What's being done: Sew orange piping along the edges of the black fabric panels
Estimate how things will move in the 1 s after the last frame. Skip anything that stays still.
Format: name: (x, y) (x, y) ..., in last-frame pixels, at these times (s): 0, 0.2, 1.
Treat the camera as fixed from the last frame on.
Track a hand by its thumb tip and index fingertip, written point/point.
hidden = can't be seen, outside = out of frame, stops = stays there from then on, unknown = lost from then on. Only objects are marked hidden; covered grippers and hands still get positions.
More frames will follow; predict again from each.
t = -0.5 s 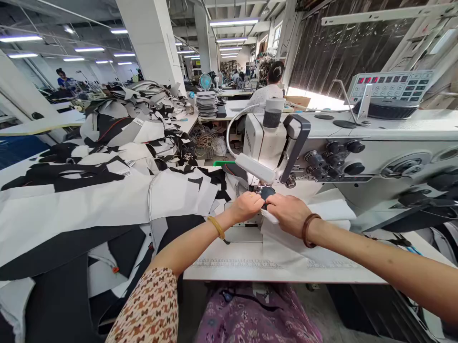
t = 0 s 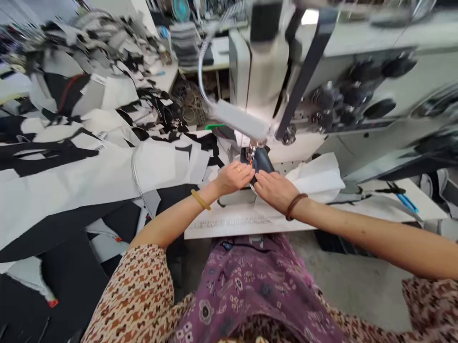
left hand: (250, 178)/(254, 175) (249, 178)/(254, 175) (245, 170)/(248, 170)

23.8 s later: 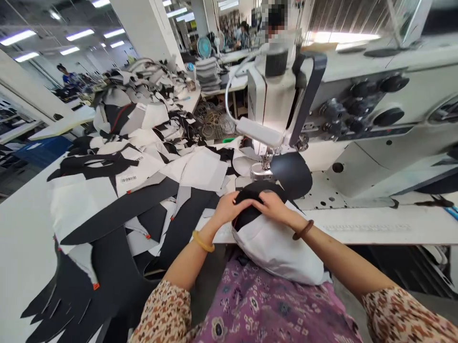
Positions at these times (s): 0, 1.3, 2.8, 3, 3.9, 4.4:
black, white and gray fabric panel: (270, 233) (277, 208) (290, 207) (291, 207) (291, 202) (306, 192)
left hand: (248, 198)/(246, 202) (252, 179)/(264, 175) (263, 182)/(272, 175) (262, 180)/(272, 174) (263, 181)/(271, 172) (267, 184)/(269, 181)
right hand: (250, 200)/(260, 205) (278, 170)/(282, 181) (276, 159)/(277, 163) (276, 157)/(275, 159) (284, 208)/(282, 212) (299, 200)/(289, 204)

